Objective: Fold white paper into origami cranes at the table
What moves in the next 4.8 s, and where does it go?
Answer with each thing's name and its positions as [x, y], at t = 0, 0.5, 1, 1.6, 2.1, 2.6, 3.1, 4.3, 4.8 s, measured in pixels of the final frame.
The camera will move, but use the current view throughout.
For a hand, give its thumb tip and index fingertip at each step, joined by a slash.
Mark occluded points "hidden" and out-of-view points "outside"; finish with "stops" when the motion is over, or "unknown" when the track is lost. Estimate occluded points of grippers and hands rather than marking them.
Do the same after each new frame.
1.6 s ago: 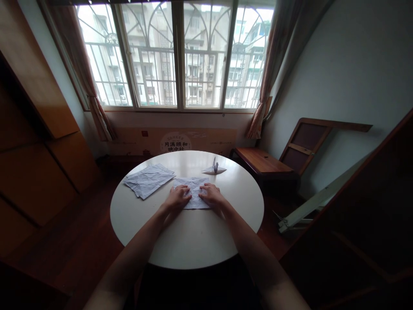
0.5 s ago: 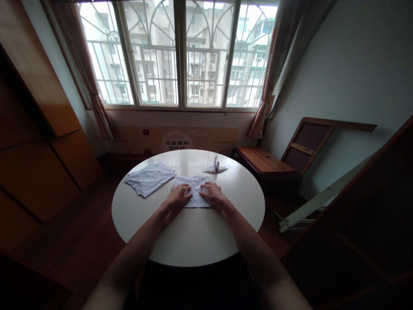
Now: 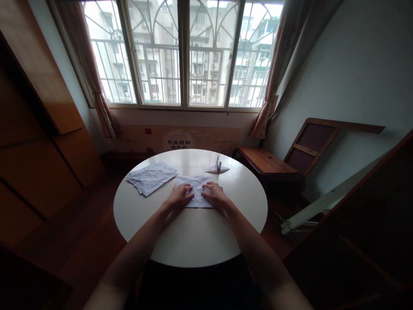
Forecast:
left hand: [194, 194]/[194, 189] [193, 194]/[193, 188] [188, 190]/[187, 186] [179, 182]/[176, 180] [186, 184]/[187, 181] [189, 194]/[191, 188] [183, 188]/[177, 186] stops
right hand: [202, 193]/[202, 186] [201, 192]/[202, 186] [201, 193]/[202, 186] [202, 193]/[202, 186] [201, 193]/[202, 186] [203, 189]/[203, 182] [208, 187]/[215, 185] [207, 189]/[211, 185] [210, 182]/[214, 176]

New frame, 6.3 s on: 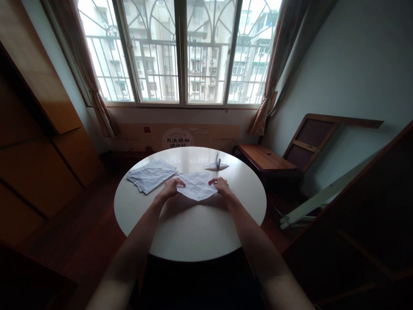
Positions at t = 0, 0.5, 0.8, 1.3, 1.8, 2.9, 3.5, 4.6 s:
right hand: [212, 186]/[209, 184] [211, 184]/[211, 184] [209, 183]/[212, 186] [211, 184]/[215, 184] [200, 190]/[200, 184] [209, 184]/[209, 180] stops

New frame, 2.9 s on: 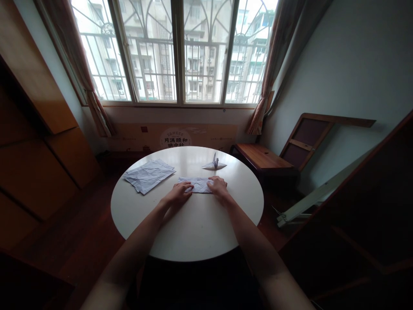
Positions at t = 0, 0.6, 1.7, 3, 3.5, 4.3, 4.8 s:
right hand: [207, 183]/[208, 180] [207, 185]/[208, 180] [207, 186]/[208, 181] [207, 185]/[208, 181] [207, 185]/[208, 180] [204, 184]/[205, 178] [194, 191]/[195, 182]

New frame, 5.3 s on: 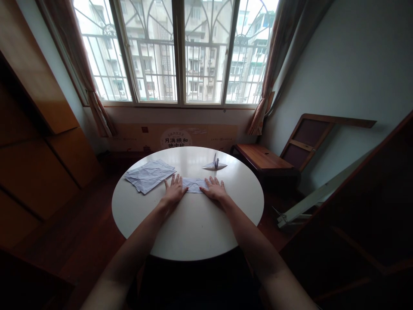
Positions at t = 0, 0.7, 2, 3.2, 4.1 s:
left hand: [188, 187]/[184, 178] [193, 191]/[196, 187] stops

